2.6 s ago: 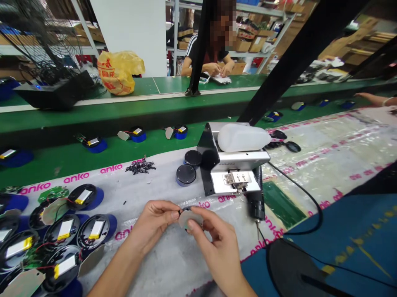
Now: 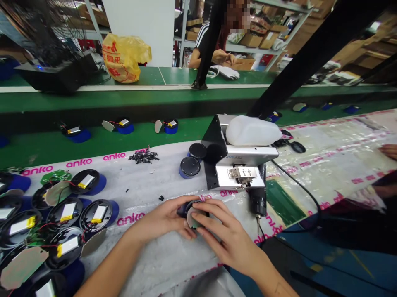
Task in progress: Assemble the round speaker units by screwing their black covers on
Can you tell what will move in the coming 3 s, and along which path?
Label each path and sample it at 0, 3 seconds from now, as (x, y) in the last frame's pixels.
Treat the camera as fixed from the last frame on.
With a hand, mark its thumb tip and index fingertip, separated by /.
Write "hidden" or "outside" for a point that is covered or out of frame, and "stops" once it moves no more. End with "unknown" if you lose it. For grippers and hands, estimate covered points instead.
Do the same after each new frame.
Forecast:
round blue speaker unit: (194, 215) (192, 206)
left hand: (197, 224)/(203, 198) (197, 204)/(192, 192)
right hand: (202, 227)/(191, 216) (274, 231)/(261, 213)

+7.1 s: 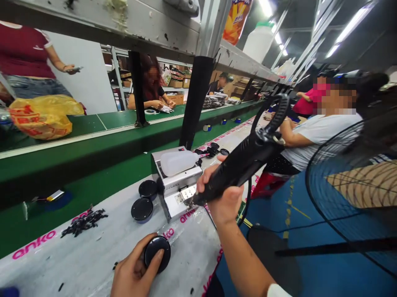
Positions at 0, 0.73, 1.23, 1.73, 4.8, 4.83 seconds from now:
round blue speaker unit: (156, 254) (154, 257) (157, 255) (159, 253) (164, 258) (165, 259)
round black cover: (158, 253) (157, 255) (159, 253) (160, 252) (165, 257) (165, 258)
black electric screwdriver: (239, 167) (200, 208) (214, 219) (227, 229) (217, 220) (212, 218)
right hand: (233, 188)/(218, 165) (192, 248)/(174, 209) unknown

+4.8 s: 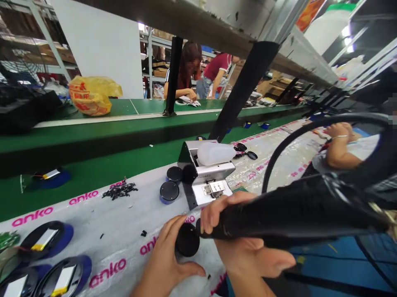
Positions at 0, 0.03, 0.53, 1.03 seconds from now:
black electric screwdriver: (295, 213) (288, 210) (246, 198) (233, 195)
left hand: (201, 270)/(188, 218) (200, 268)/(188, 219) (194, 256)/(191, 222) (190, 249)/(190, 221)
right hand: (293, 271)/(231, 208) (292, 266)/(230, 206) (237, 235)/(207, 199) (244, 216)/(212, 188)

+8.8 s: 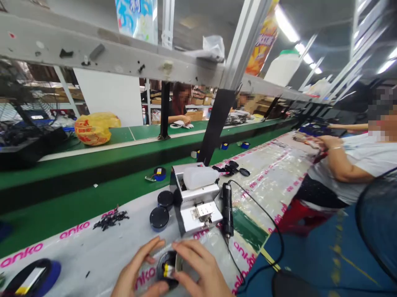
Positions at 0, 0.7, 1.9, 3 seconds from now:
left hand: (166, 281)/(160, 241) (179, 290)/(177, 245) (165, 277)/(172, 249) (171, 268)/(173, 246)
right hand: (177, 269)/(170, 245) (181, 292)/(177, 261) (174, 285)/(166, 274) (176, 274)/(165, 263)

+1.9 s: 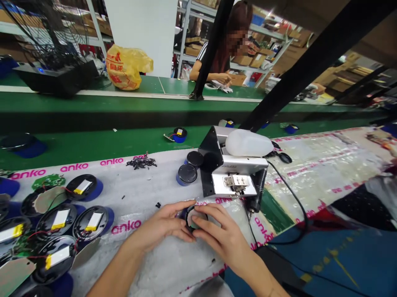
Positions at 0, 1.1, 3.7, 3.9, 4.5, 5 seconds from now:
round black cover: hidden hidden (310, 216) (262, 221) (212, 223) (212, 221)
left hand: (194, 223)/(197, 202) (198, 218)/(197, 201) (206, 214)/(195, 204) (205, 212)/(194, 204) (200, 216)/(190, 208) (200, 215)/(190, 208)
right hand: (199, 231)/(192, 220) (202, 223)/(193, 212) (291, 205)/(302, 212) (271, 227)/(258, 200) (214, 237)/(212, 209) (211, 236)/(211, 221)

